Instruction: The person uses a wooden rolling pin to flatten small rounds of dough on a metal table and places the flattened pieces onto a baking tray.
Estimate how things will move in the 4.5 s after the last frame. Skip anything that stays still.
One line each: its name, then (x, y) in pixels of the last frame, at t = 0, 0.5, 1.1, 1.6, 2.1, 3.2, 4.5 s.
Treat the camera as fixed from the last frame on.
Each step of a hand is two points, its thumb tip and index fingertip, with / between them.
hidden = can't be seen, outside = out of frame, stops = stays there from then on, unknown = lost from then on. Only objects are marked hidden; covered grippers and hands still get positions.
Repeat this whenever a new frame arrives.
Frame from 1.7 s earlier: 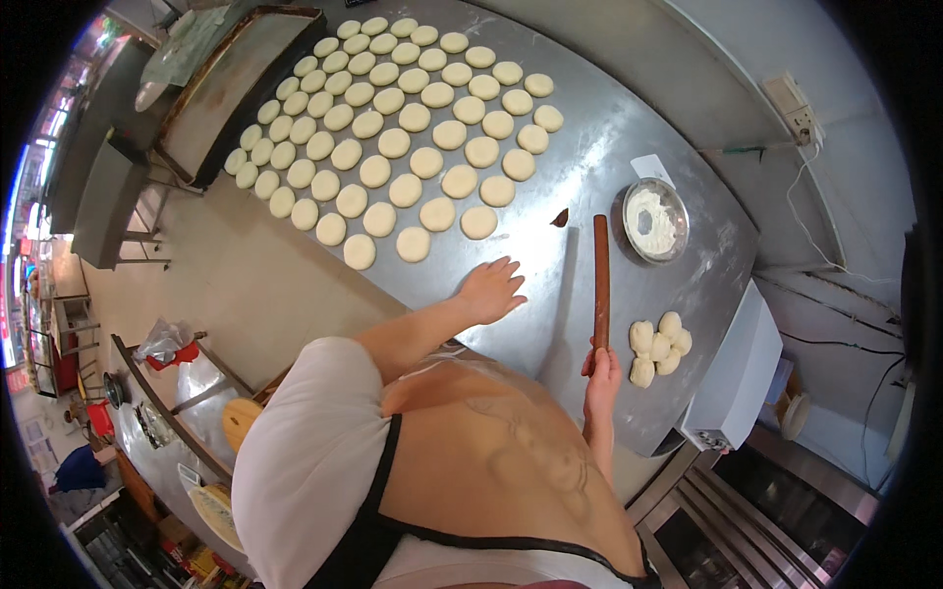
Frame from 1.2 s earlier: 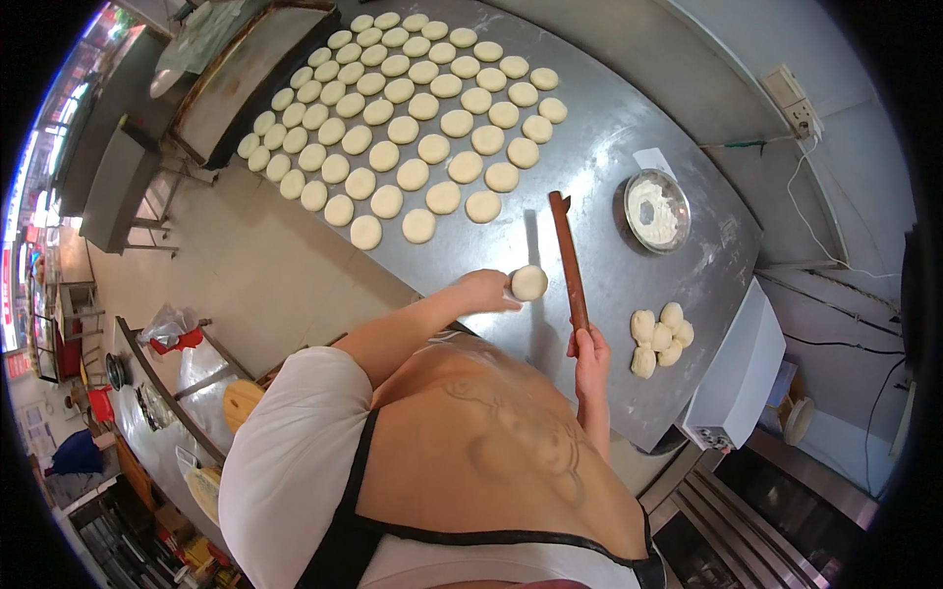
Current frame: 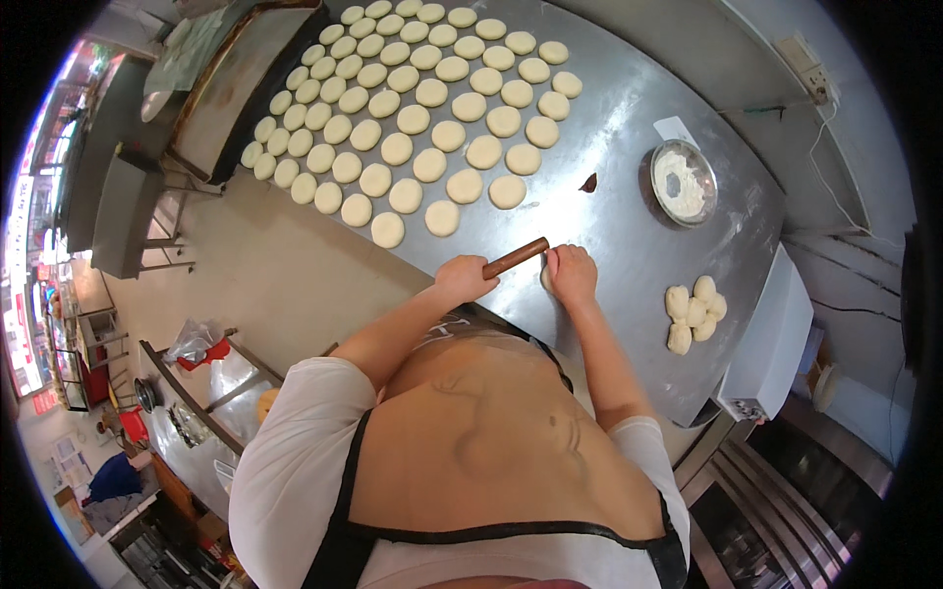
wooden rolling pin: (501, 265) (490, 266) (543, 275) (540, 280) (544, 281) (536, 292) (533, 305)
round of dough: (551, 277) (567, 272) (588, 265) (588, 265) (588, 265) (588, 265) (542, 278)
left hand: (496, 283)/(482, 277) (480, 298)/(475, 275) (531, 282)/(537, 246) (521, 305)/(528, 262) (525, 313)/(535, 266) (508, 300)/(513, 254) (549, 281)/(552, 266)
right hand: (547, 253)/(556, 258) (526, 247)/(552, 215) (568, 283)/(579, 281) (564, 305)/(585, 283) (567, 309)/(587, 282) (564, 315)/(569, 296) (564, 325)/(571, 312)

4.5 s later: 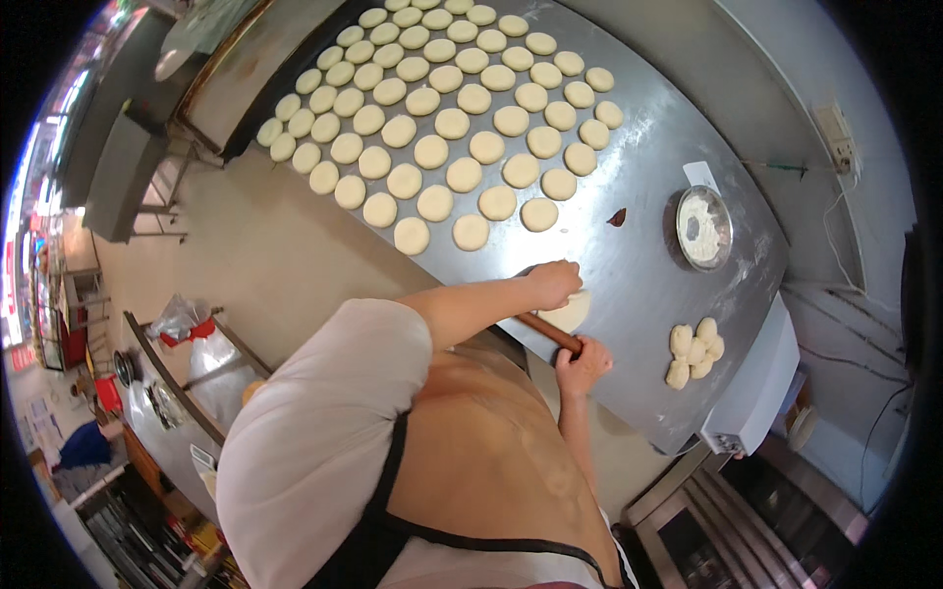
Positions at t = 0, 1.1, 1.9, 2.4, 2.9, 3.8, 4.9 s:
wooden rolling pin: (542, 327) (506, 288) (417, 243) (479, 226) (526, 272) (533, 282) (525, 298)
round of dough: (564, 306) (240, 114) stops
round of dough: (470, 233) (470, 233) (470, 233) (470, 256) (489, 273) (520, 301) (541, 298)
left hand: (562, 305)/(567, 291) (243, 99)/(261, 101) (384, 261)/(397, 236) (461, 266)/(454, 251) (503, 291)/(495, 280) (505, 295)/(506, 275) (543, 287)/(556, 272)
right hand: (569, 350)/(578, 338) (516, 322)/(527, 312) (451, 243)/(469, 228) (461, 255)/(474, 239) (525, 292)/(532, 295) (533, 277)/(553, 260) (543, 320)/(564, 307)

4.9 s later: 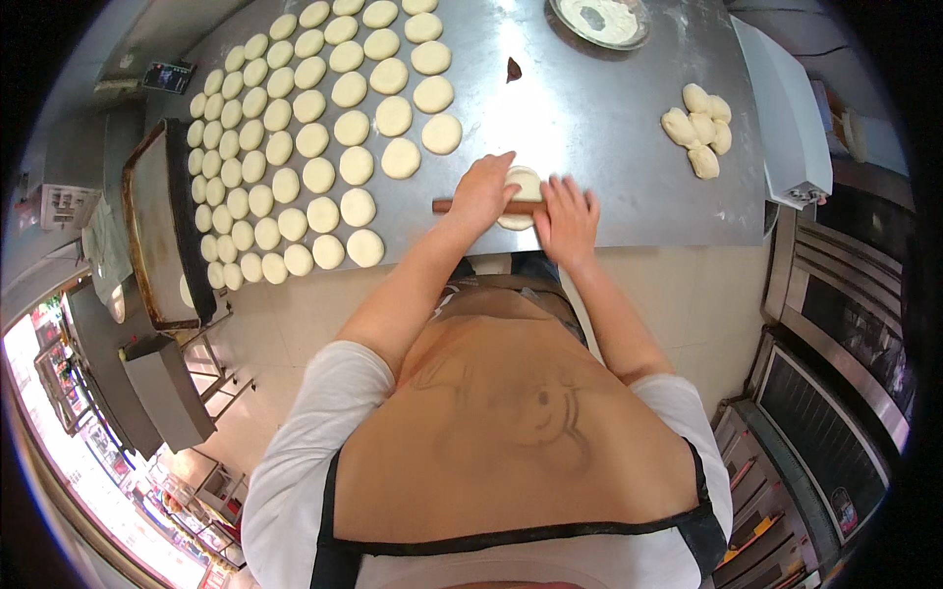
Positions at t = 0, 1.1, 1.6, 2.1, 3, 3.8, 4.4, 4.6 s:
wooden rolling pin: (505, 208) (486, 181) (485, 176) (530, 238) (450, 257) (421, 244) (423, 224) (452, 198)
round of dough: (519, 196) (487, 207) (487, 207) (506, 213) (190, 284) (174, 297) stops
round of dough: (441, 134) (441, 134) (441, 134) (441, 134) (441, 134) (441, 134) (440, 151) (514, 198)
left hand: (512, 185)/(511, 162) (468, 164)/(431, 126) (463, 167)/(444, 140) (503, 219)/(493, 213) (176, 287)/(184, 280) (412, 272)/(406, 254) (432, 266)/(421, 258) (453, 238)/(441, 231)
right hand: (539, 212)/(546, 185) (510, 169)/(517, 131) (497, 149)/(497, 107) (553, 233)/(548, 218) (482, 253)/(469, 234) (446, 237)/(433, 220) (447, 150)/(456, 128) (522, 183)/(525, 171)

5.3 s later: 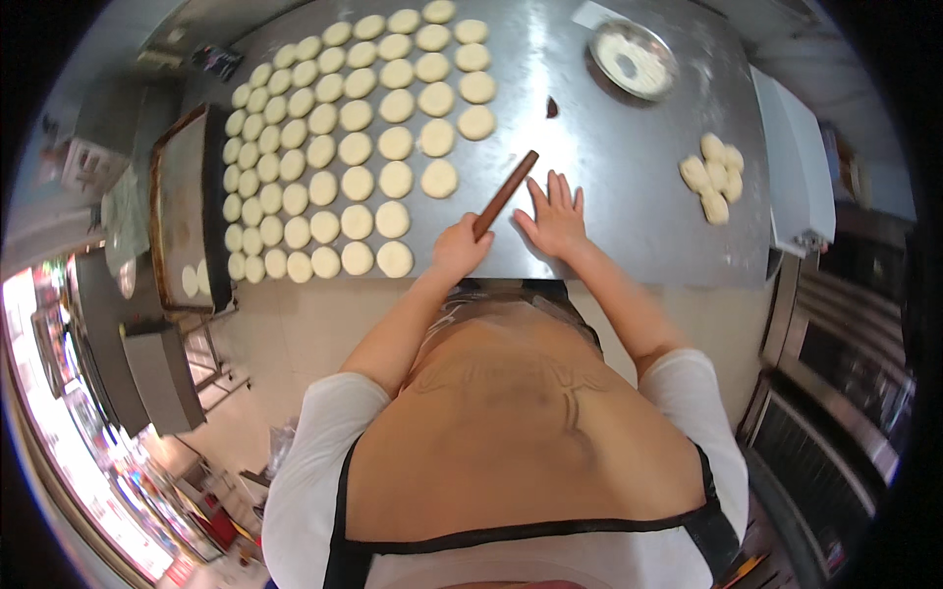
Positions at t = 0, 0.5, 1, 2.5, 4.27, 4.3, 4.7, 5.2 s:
wooden rolling pin: (500, 202) (517, 201) (558, 206) (530, 227) (580, 249) (580, 253) (588, 269) (590, 272)
round of dough: hidden hidden (553, 220) (553, 220) (175, 289) stops
left hand: (490, 235)/(477, 225) (507, 236)/(497, 215) (545, 188)/(532, 142) (508, 226)/(496, 185) (176, 285)/(180, 272) (176, 285)/(180, 273) (172, 272)/(174, 274) (196, 259)/(185, 256)
right hand: (517, 215)/(535, 178) (517, 206)/(528, 175) (579, 196)/(598, 179) (549, 233)/(566, 202) (605, 277)/(611, 258) (605, 279)/(611, 260) (614, 301)/(624, 285) (612, 304)/(620, 287)

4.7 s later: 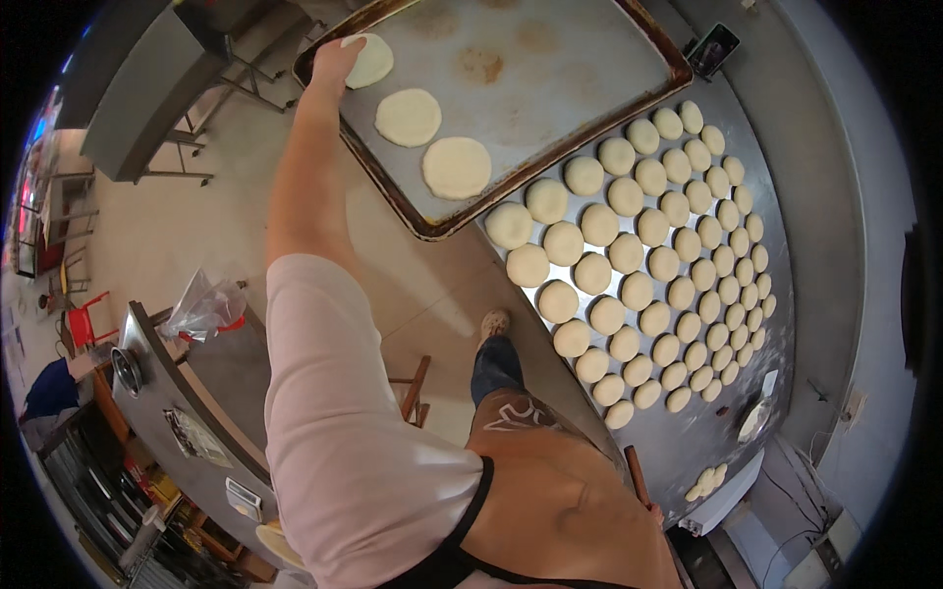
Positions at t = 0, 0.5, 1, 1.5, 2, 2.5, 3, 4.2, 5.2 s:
wooden rolling pin: (639, 482) (640, 486) (630, 482) (635, 467) (647, 444) (640, 412) (616, 425) (451, 373) (362, 335)
left hand: (363, 39)/(350, 39) (430, 90)/(414, 59) (411, 91)/(396, 81) (431, 103)/(395, 71) (650, 440)/(678, 426) (623, 439)/(620, 422) (601, 451)/(597, 437) (473, 399)/(461, 390) (382, 360)/(372, 357)
right hand: (639, 510)/(648, 506) (638, 512)/(648, 507) (632, 504)/(641, 499) (632, 492)/(641, 489) (644, 450)/(653, 444) (699, 408)/(702, 409) (704, 401)/(707, 403) (697, 386)/(697, 380) (554, 315)/(563, 299)

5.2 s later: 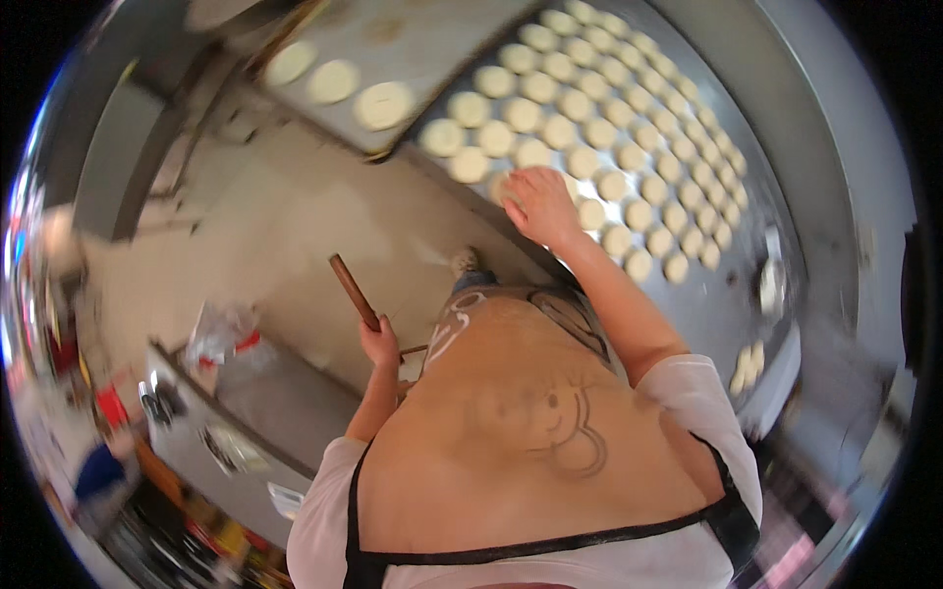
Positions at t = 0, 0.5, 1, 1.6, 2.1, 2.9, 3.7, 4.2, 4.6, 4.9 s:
wooden rolling pin: (358, 297) (498, 198) (640, 295) (661, 292) (654, 291) (672, 315) (652, 338) (657, 341) (668, 326) (651, 338)
round of dough: (613, 288) (610, 289) (659, 328) (656, 326) (654, 325) (662, 323) (667, 323) (671, 334) stops
left hand: (381, 315)/(373, 317) (504, 234)/(491, 221) (629, 324)/(622, 306) (645, 311)/(643, 290) (639, 313)/(643, 292) (670, 305)/(684, 273) (658, 320)/(658, 306) (680, 321)/(691, 294) (667, 315)/(686, 285) (634, 347)/(652, 315)
right hand: (508, 203)/(510, 187) (605, 286)/(615, 283) (655, 324)/(655, 313) (651, 314)/(661, 309) (659, 293)/(681, 277) (685, 314)/(690, 315) (653, 355)/(671, 342) (672, 358)/(676, 351) (677, 327)/(697, 315) (652, 356)/(675, 336)

